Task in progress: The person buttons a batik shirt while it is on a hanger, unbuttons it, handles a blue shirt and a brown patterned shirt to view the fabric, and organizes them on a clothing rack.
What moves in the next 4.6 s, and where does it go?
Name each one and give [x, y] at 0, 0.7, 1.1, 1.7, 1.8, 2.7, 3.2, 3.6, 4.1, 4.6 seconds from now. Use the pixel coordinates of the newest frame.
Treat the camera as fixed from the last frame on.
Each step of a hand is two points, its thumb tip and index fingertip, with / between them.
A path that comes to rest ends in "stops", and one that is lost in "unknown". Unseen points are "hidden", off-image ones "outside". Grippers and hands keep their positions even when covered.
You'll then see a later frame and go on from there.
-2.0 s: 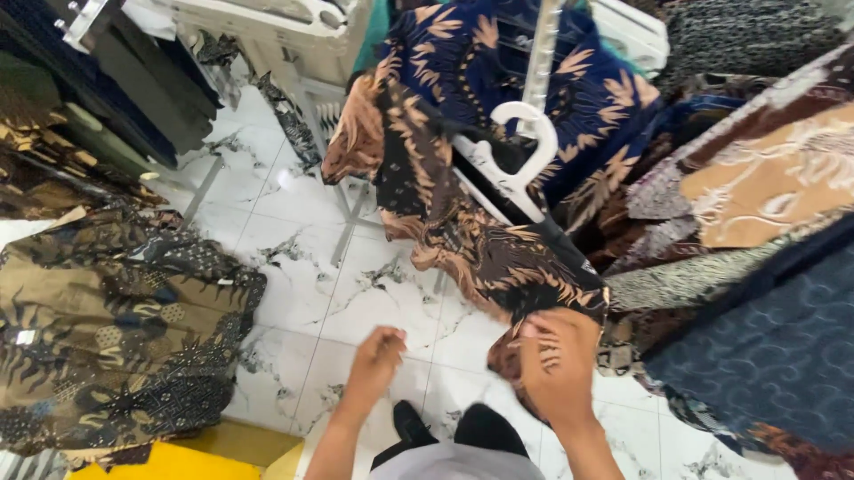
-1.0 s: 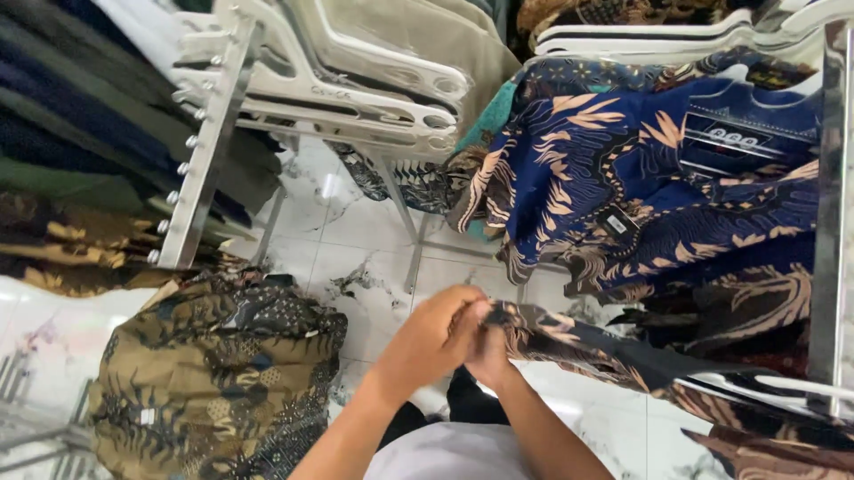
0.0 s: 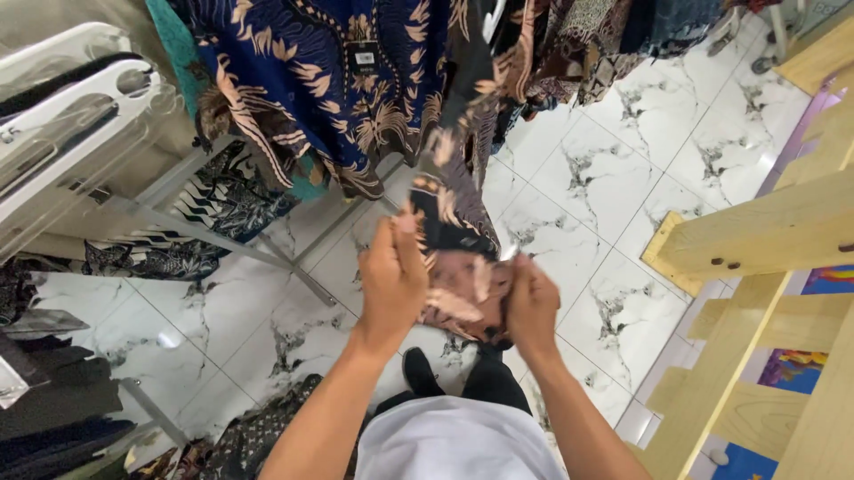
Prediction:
black and peach batik shirt on a white hanger: [460, 173] [448, 201] [451, 198] [445, 218] [448, 201] [428, 196] [446, 108] [452, 97] [458, 96] [439, 151]
left hand: [416, 223]/[431, 255] [421, 291]/[429, 332] [433, 313]/[434, 316] [413, 319]/[412, 344] [425, 333]/[428, 356] [346, 298]/[349, 321] [353, 207]/[349, 201] [349, 174]/[332, 175] [312, 200]/[315, 210] [371, 245]/[384, 257]
right hand: [520, 258]/[506, 284] [499, 266]/[486, 294] [471, 287]/[482, 286] [497, 284]/[485, 304] [475, 303]/[464, 317] [457, 281]/[454, 313] [558, 116]/[555, 110] outside outside [510, 104]/[507, 98]

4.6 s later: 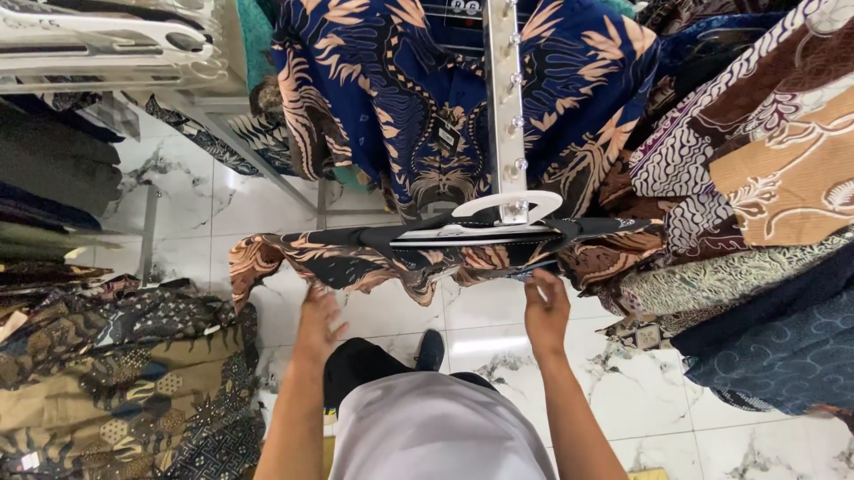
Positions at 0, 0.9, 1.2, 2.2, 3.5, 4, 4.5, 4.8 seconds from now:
black and peach batik shirt on a white hanger: [440, 260] [445, 273] [453, 320] outside outside outside outside outside
left hand: [316, 281]/[328, 294] [315, 307]/[316, 304] [291, 383]/[297, 353] outside outside outside outside outside
right hand: [533, 281]/[537, 272] [537, 290]/[539, 281] [588, 344]/[577, 331] outside outside outside outside outside

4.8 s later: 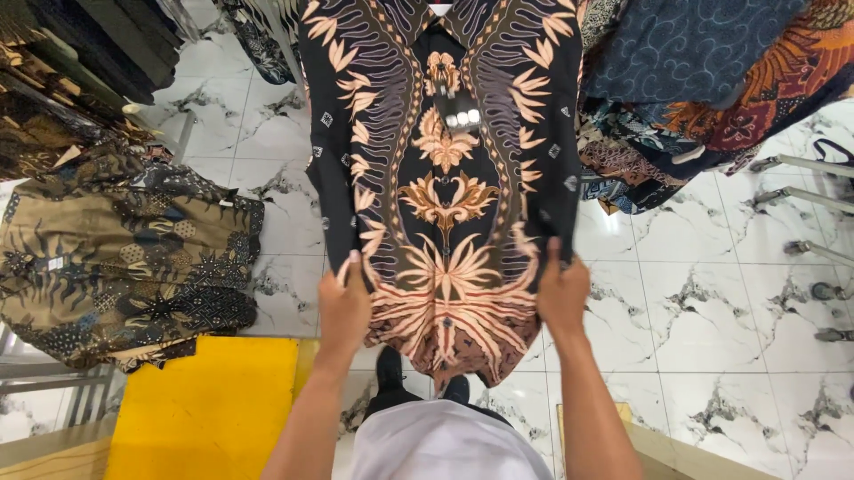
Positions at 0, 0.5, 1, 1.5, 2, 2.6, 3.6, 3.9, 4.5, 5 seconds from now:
black and peach batik shirt on a white hanger: [444, 167] [440, 186] [447, 191] [450, 213] [452, 212] [454, 213] [464, 205] [463, 194] [452, 169] [448, 141]
left hand: [357, 256]/[370, 278] [373, 321]/[373, 321] [368, 312]/[368, 287] [394, 358]/[401, 360] [363, 333]/[382, 346] [413, 362]/[419, 352] [413, 306]/[413, 304] [396, 325]/[393, 331] [360, 249]/[374, 251] [327, 223]/[326, 222]
right hand: [541, 239]/[530, 273] [522, 316]/[519, 339] [561, 281]/[550, 298] [542, 337]/[535, 358] [584, 308]/[573, 330] [517, 342]/[517, 368] [553, 298]/[549, 327] [574, 303]/[566, 323] [555, 252]/[545, 258] [570, 217]/[557, 236]

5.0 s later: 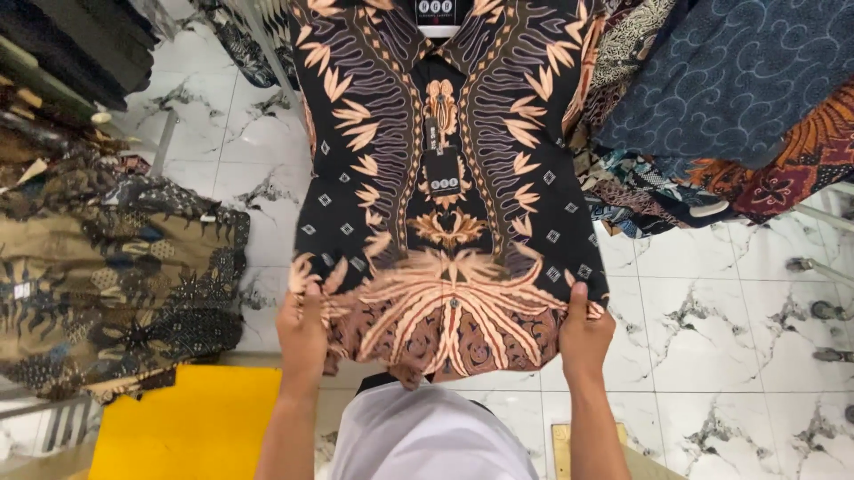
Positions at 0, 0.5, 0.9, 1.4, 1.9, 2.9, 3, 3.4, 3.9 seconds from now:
black and peach batik shirt on a white hanger: [444, 193] [429, 172] [432, 172] [420, 164] [418, 170] [439, 129] [444, 141] [435, 141] [431, 89]
left hand: [306, 287]/[307, 279] [361, 230]/[361, 281] [307, 228]/[299, 237] [300, 203]/[304, 222] [248, 195]/[266, 223] [297, 136]/[309, 147] [324, 142]/[333, 155] [314, 190]/[313, 206] [326, 131]/[309, 112]
right hand: [578, 283]/[563, 301] [540, 256]/[537, 272] [551, 263]/[538, 277] [519, 240]/[510, 249] [576, 245]/[559, 269] [607, 187]/[599, 189] [598, 187]/[588, 187] [592, 182]/[586, 186] [548, 141]/[540, 156]

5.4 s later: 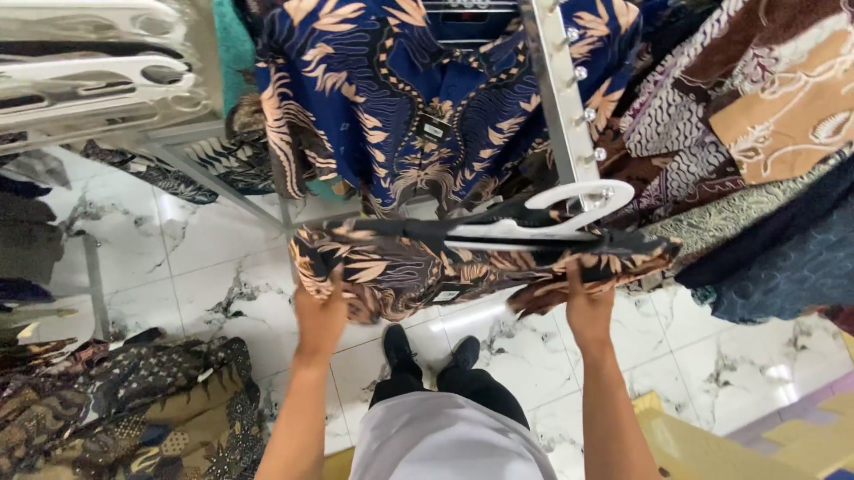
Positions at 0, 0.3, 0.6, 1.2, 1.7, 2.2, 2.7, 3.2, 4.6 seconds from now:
black and peach batik shirt on a white hanger: [460, 273] [469, 285] [485, 299] [503, 325] [527, 355] [537, 365] [585, 367] [518, 252] [477, 56]
left hand: [346, 271]/[340, 256] [361, 277]/[343, 263] [445, 321]/[424, 304] [442, 390]/[422, 380] [490, 422]/[507, 436] [458, 441]/[402, 429] [497, 392]/[473, 352] [450, 223]/[431, 202] outside
right hand: [574, 265]/[569, 260] [536, 288]/[536, 269] [523, 305]/[527, 304] [596, 323]/[590, 334] [586, 348]/[577, 360] [641, 346]/[659, 315] [666, 312]/[659, 294] [576, 199]/[574, 182] outside

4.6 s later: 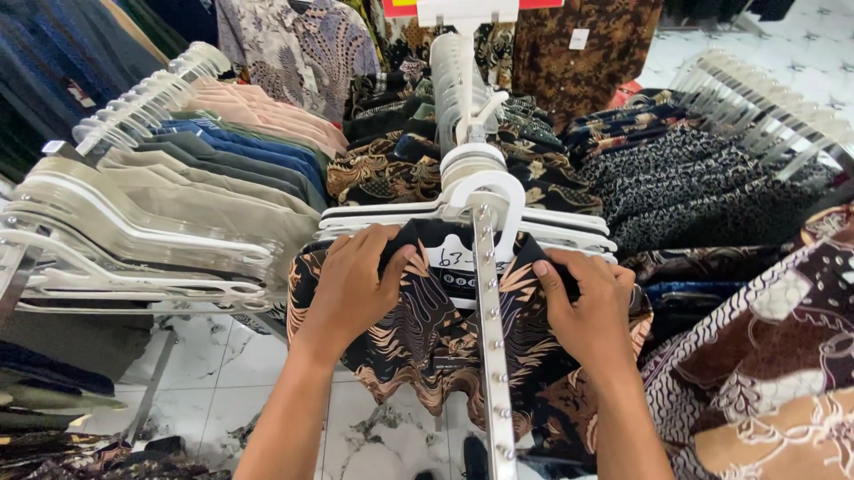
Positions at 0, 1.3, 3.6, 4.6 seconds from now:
black and peach batik shirt on a white hanger: [454, 333] [472, 326] [437, 337] [437, 337]
left hand: [416, 248]/[403, 236] [455, 279]/[425, 237] outside outside
right hand: [538, 263]/[542, 259] [556, 250]/[544, 235] outside outside

